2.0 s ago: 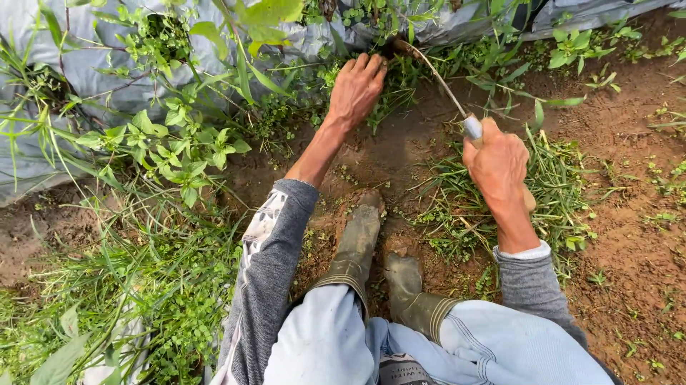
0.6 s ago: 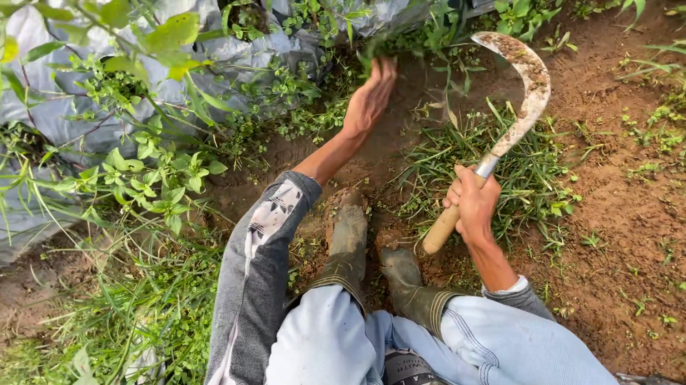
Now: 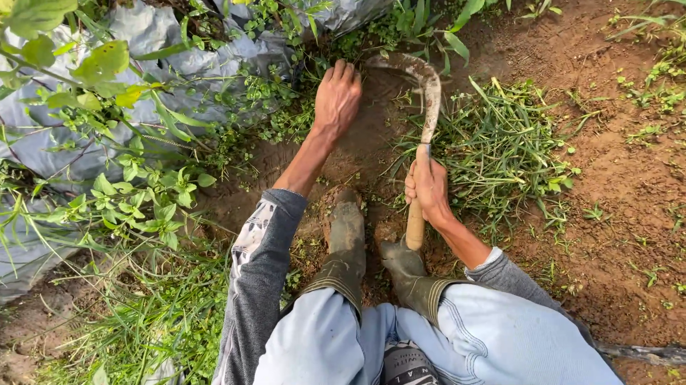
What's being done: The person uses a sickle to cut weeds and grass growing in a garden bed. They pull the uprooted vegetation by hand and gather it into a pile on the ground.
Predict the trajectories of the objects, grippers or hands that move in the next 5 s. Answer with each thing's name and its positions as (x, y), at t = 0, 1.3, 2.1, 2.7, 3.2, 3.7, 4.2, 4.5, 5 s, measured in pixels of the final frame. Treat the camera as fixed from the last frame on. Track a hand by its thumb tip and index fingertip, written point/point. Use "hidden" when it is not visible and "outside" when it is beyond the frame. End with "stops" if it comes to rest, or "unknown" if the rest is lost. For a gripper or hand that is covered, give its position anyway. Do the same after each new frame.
sickle with wooden handle: (429, 128) (455, 132) (496, 114) (493, 114) (488, 118) (472, 114) (466, 120) (465, 121) (448, 121)
left hand: (350, 82)/(350, 77) (366, 84)/(367, 74) (390, 38)/(407, 19) (363, 74)/(378, 55) (361, 65)/(359, 74) (346, 57)/(348, 42) (341, 85)/(355, 66) (349, 65)/(359, 50) (359, 135)/(366, 103)
right hand: (420, 149)/(413, 173) (444, 151)/(428, 178) (481, 138)/(458, 163) (477, 135)/(456, 162) (472, 140)/(451, 167) (456, 140)/(438, 165) (449, 144)/(434, 171) (448, 143)/(434, 171) (435, 141)/(423, 168)

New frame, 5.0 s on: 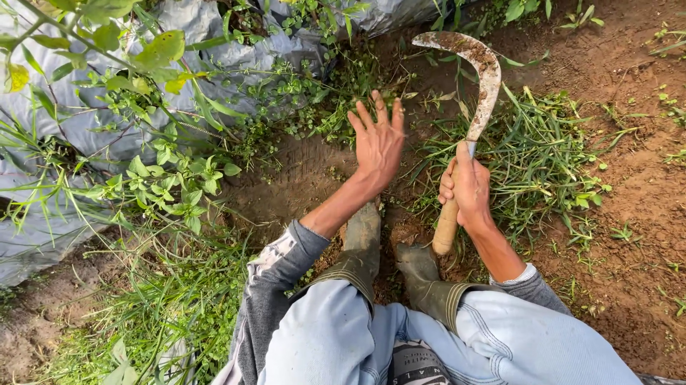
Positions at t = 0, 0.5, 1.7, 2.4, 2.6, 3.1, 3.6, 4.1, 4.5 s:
sickle with wooden handle: (477, 125) (460, 123) (435, 128) (437, 120) (429, 115) (438, 134) (445, 119) (422, 123) (416, 125)
left hand: (384, 134)/(393, 103) (386, 91)/(393, 82) (354, 89)/(361, 81) (356, 77)/(356, 74) (349, 73)/(353, 72) (344, 105)/(354, 98) (353, 77)/(346, 53) (341, 105)/(353, 86) (344, 154)/(353, 139)
right hand: (462, 144)/(447, 171) (447, 147)/(440, 168) (422, 153)/(424, 173) (421, 142)/(421, 166) (417, 137)/(415, 161) (432, 155)/(422, 181) (431, 142)/(427, 168) (410, 145)/(414, 167) (410, 149)/(405, 172)

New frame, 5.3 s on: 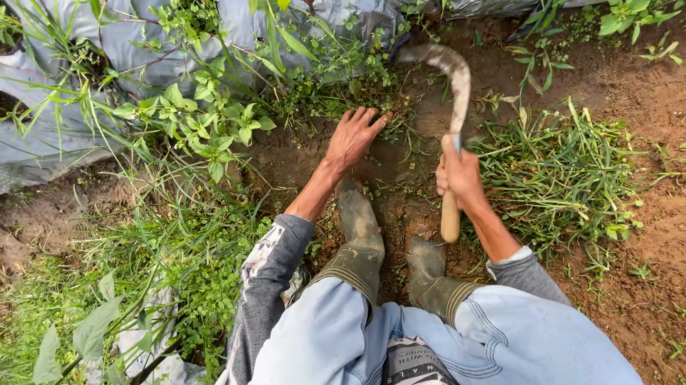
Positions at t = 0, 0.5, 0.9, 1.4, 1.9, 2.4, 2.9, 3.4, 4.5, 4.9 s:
sickle with wooden handle: (458, 120) (490, 126) (490, 127) (487, 126) (496, 127) (495, 128) (467, 127) (414, 132) (376, 113) (369, 111)
bunch of small leafy weeds: (354, 83) (358, 75) (366, 111) (375, 93) (359, 129) (392, 99) (300, 119) (307, 111) (309, 114) (312, 116)
left hand: (370, 133)/(386, 118) (369, 90)/(383, 72) (359, 136)/(372, 127) (380, 102)/(397, 88) (350, 135)/(366, 130) (400, 93)/(405, 91) (302, 142)/(307, 137) (305, 114)/(299, 93) (299, 118)/(296, 102) (296, 119)/(299, 111)
right hand: (450, 139)/(440, 163) (472, 147)/(462, 174) (471, 148)/(463, 174) (468, 146)/(461, 174) (479, 147)/(464, 171) (478, 149)/(464, 175) (451, 151)/(443, 176) (404, 159)/(411, 180) (375, 137)/(396, 151) (371, 132)/(394, 140)

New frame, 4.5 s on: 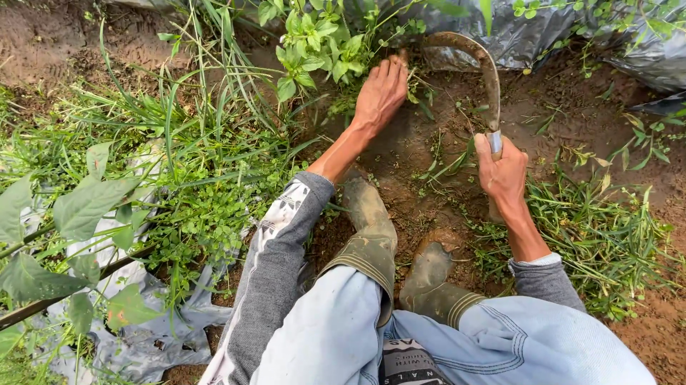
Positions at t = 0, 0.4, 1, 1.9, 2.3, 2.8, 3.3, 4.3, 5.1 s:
sickle with wooden handle: (493, 115) (481, 109) (482, 129) (487, 118) (470, 105) (458, 111) (496, 101) (479, 106) (448, 98)
bunch of small leafy weeds: (386, 77) (386, 80) (382, 90) (396, 86) (366, 83) (366, 86) (390, 61) (370, 87) (368, 89)
left hand: (391, 78)/(399, 60) (386, 77)/(393, 70) (378, 92)/(387, 88) (396, 89)/(404, 84) (362, 91)/(370, 90) (358, 93)/(370, 91) (387, 46)/(391, 17) (367, 90)/(375, 76) (364, 90)/(365, 83)
right hand: (479, 139)/(487, 161) (472, 131)/(487, 149) (472, 153)/(484, 172) (475, 142)/(482, 163) (459, 126)/(459, 146) (451, 136)/(460, 159) (479, 125)/(484, 146) (469, 130)/(465, 150) (442, 116)/(455, 138)

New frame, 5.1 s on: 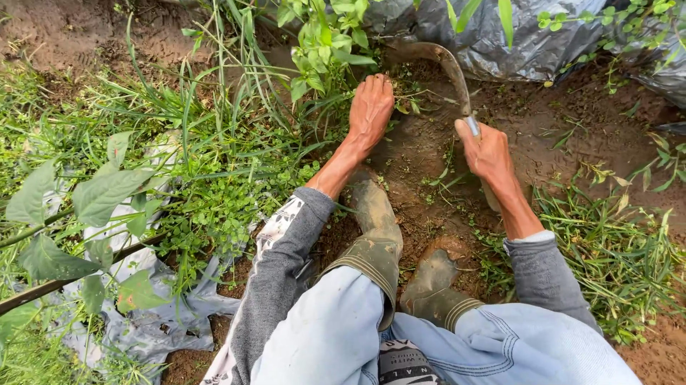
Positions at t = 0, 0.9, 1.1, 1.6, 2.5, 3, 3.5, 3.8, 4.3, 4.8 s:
sickle with wooden handle: (466, 108) (479, 126) (485, 123) (464, 136) outside outside outside outside outside outside
bunch of small leafy weeds: (386, 94) (401, 112) (403, 102) (409, 111) (623, 228) (598, 218) hidden hidden hidden hidden
left hand: (381, 95)/(383, 87) (392, 111)/(401, 99) (389, 108)/(399, 85) (379, 118)/(406, 94) (615, 229)/(646, 228) (573, 191)/(575, 179) (592, 143)/(585, 143) (622, 153)/(630, 146) (663, 157)/(658, 152) outside
right hand: (459, 126)/(471, 149) (468, 145)/(467, 165) (478, 142)/(487, 163) (459, 151)/(456, 176) (673, 375)/(625, 381) (656, 287)/(642, 298) outside outside outside outside

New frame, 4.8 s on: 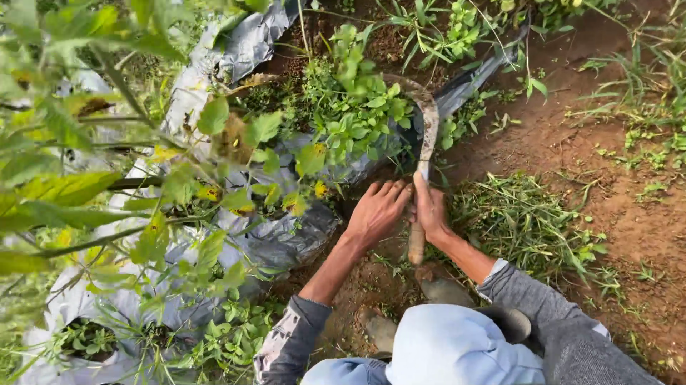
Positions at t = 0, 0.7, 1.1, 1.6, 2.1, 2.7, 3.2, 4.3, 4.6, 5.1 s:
sickle with wooden handle: (427, 152) (477, 122) (479, 119) (485, 114) (485, 115) (459, 126) (366, 69) (450, 116) (451, 123) (461, 131)
thin vine with broad leaves: hidden (310, 41) (310, 41) (304, 83) (270, 73) (241, 94) (241, 95) (296, 107) stops
left hand: (403, 203)/(410, 190) (418, 153)/(422, 140) (347, 117)/(350, 88) (351, 142)/(349, 137) (293, 158)/(290, 156) (257, 190)/(253, 177) (254, 189)/(246, 185) (277, 227)/(282, 223) (350, 184)/(354, 169) (372, 115)/(386, 93)
right hand: (416, 175)/(411, 200) (462, 153)/(454, 178) (465, 151)/(460, 175) (469, 149)/(464, 172) (467, 149)/(465, 171) (446, 163)/(449, 185) (367, 114)/(389, 135) (434, 158)/(436, 170) (435, 164)/(439, 180) (451, 164)/(451, 181)

